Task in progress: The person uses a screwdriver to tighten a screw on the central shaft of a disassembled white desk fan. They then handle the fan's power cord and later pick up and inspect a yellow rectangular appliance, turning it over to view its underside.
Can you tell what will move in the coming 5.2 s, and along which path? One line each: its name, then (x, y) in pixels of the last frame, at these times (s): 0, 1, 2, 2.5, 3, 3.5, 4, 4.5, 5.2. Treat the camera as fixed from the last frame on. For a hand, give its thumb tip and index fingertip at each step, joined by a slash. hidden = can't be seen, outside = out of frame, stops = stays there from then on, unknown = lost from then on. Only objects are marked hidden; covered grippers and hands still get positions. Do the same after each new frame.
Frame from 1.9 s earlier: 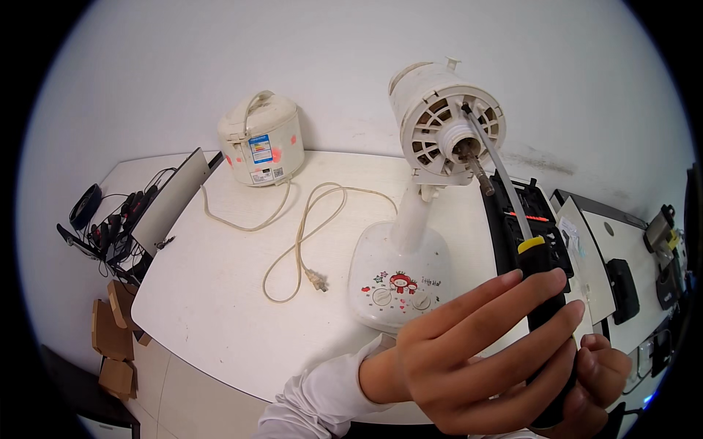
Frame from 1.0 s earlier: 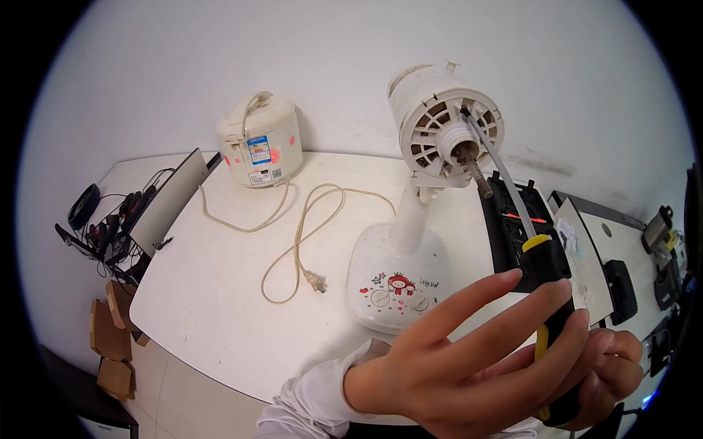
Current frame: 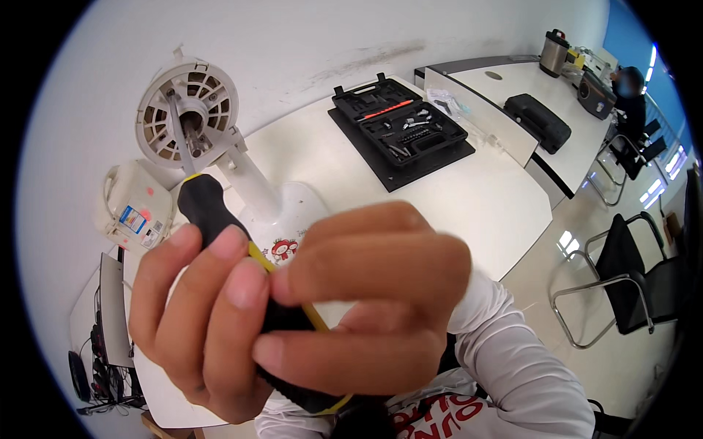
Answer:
black and yellow screwdriver: (197, 188) (523, 126) (497, 93) (500, 88) (529, 94) (554, 110) (339, 191) (272, 240) (247, 230)
small metal screw: hidden hidden (354, 157) (326, 158) (307, 169) (242, 233) hidden hidden hidden
left hand: (304, 313)/(200, 262) (377, 189)/(381, 178) (366, 162)/(343, 149) (339, 161)/(322, 153) (332, 179)/(290, 169) (285, 253)/(221, 235) (171, 179)/(174, 160) (189, 161)/(194, 134) (194, 156)/(199, 128)
right hand: (261, 282)/(269, 339) (575, 98)/(564, 79) (572, 80)/(540, 56) (566, 85)/(537, 54) (601, 110)/(572, 58) (615, 129)/(583, 69) (469, 344)/(565, 234) (341, 353)/(314, 342) (335, 347)/(301, 390)

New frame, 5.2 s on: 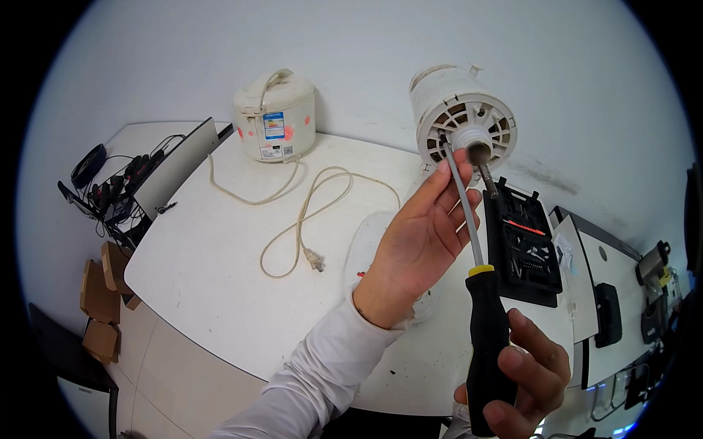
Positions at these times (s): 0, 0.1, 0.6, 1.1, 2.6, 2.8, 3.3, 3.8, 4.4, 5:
black and yellow screwdriver: (482, 278) (483, 276) (485, 269) (489, 272) (474, 262) (442, 259) (475, 271) (481, 272) (467, 265) (455, 265)
left hand: (438, 166)/(457, 150) (439, 166)/(460, 152) (436, 163)/(461, 161) (429, 168)/(388, 120) (391, 171)/(379, 151) (380, 169)/(367, 147) (440, 169)/(427, 148) (452, 201)/(450, 142) (507, 286)/(509, 285) (498, 327)/(491, 317)
right hand: (452, 386)/(481, 407) (453, 386)/(482, 407) (463, 372)/(508, 400) (457, 378)/(480, 412) (459, 353)/(455, 391) (424, 355)/(429, 391) (456, 372)/(506, 380) (433, 377)/(515, 342) (453, 367)/(466, 405) (429, 385)/(457, 413)

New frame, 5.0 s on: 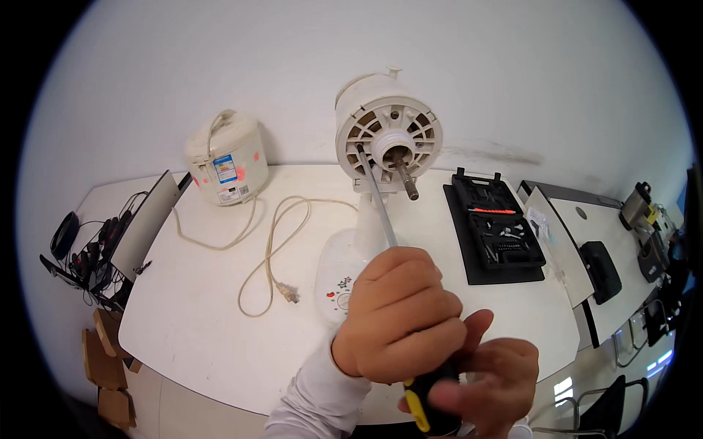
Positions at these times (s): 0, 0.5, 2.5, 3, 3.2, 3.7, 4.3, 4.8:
black and yellow screwdriver: (404, 280) (398, 278) (348, 245) (364, 259) (384, 266) (396, 269) stops
left hand: (469, 331)/(454, 325) (448, 344)/(443, 325) (351, 291)/(330, 277) (420, 287)/(397, 300) (430, 285)/(411, 293) (450, 279)/(424, 300) (453, 296)/(422, 309) (463, 291)/(427, 305)
right hand: (406, 400)/(421, 430) (408, 392)/(417, 420) (351, 410)/(349, 426) (387, 385)/(346, 415) (388, 392)/(360, 409) (393, 387)/(378, 398) (396, 396)/(384, 406) (395, 386)/(445, 395)

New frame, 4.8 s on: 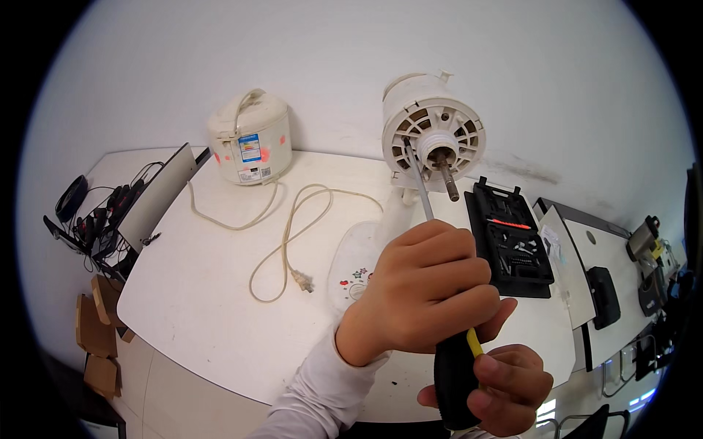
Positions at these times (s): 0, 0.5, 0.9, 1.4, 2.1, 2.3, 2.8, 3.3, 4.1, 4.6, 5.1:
black and yellow screwdriver: (442, 269) (447, 270) (442, 270) (442, 268) (449, 259) (465, 267) (504, 291) (530, 287) (547, 279) (552, 276) (558, 273)
left hand: (496, 297)/(466, 307) (503, 303)/(470, 312) (483, 313)/(465, 315) (479, 320)/(466, 314) (489, 289)/(480, 293) (492, 274)/(499, 217) (436, 205)/(393, 126) (420, 188)/(388, 128) (413, 186)/(418, 162) (436, 197)/(433, 174) (417, 189)/(420, 168)
right hand: (425, 384)/(477, 394) (423, 386)/(483, 388) (418, 384)/(463, 390) (430, 408)/(426, 395) (433, 373)/(462, 389) (458, 363)/(508, 369) (520, 413)/(596, 335) (528, 405)/(609, 351) (569, 392)/(620, 333) unknown

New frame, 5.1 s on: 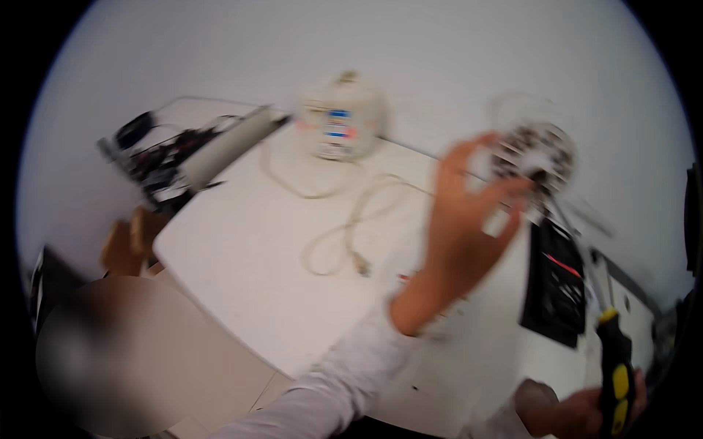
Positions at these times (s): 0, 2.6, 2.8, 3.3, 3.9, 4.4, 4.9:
black and yellow screwdriver: (609, 322) hidden (615, 422) hidden (597, 433) (595, 429) (606, 419)
white disassembled desk fan: (497, 219) (470, 173) (451, 148) (446, 139) (439, 129) (436, 126) (433, 121)
left hand: (511, 205)/(522, 185) (476, 189)/(461, 165) (457, 168)/(431, 142) (447, 150)/(424, 134) (439, 139)/(417, 124) (437, 135)/(416, 121) (429, 130)/(409, 116)

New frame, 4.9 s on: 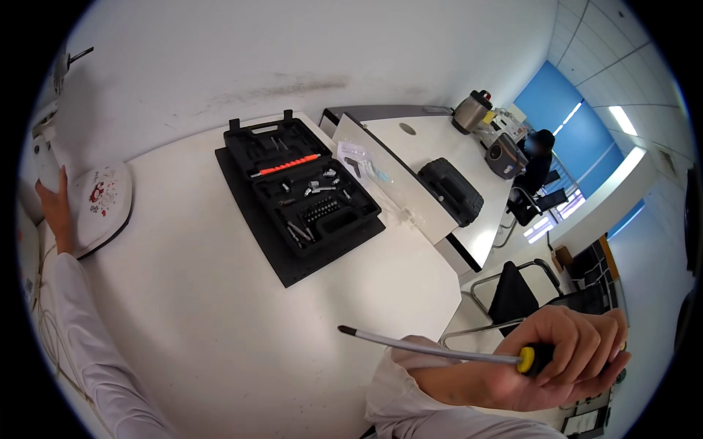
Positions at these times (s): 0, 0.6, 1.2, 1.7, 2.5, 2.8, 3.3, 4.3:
black and yellow screwdriver: (531, 360) (528, 358) (532, 358) (537, 354) (556, 363) (501, 425) outside outside
left hand: (60, 171)/(43, 175) (63, 176)/(43, 175) (61, 173)/(41, 175) (59, 171)/(41, 171) (113, 341)/(95, 305) outside outside outside
right hand: (629, 357)/(604, 363) (631, 354)/(604, 361) (632, 362)/(611, 357) (631, 369)/(606, 366) (607, 367)/(599, 361) (559, 424)/(531, 400) outside outside

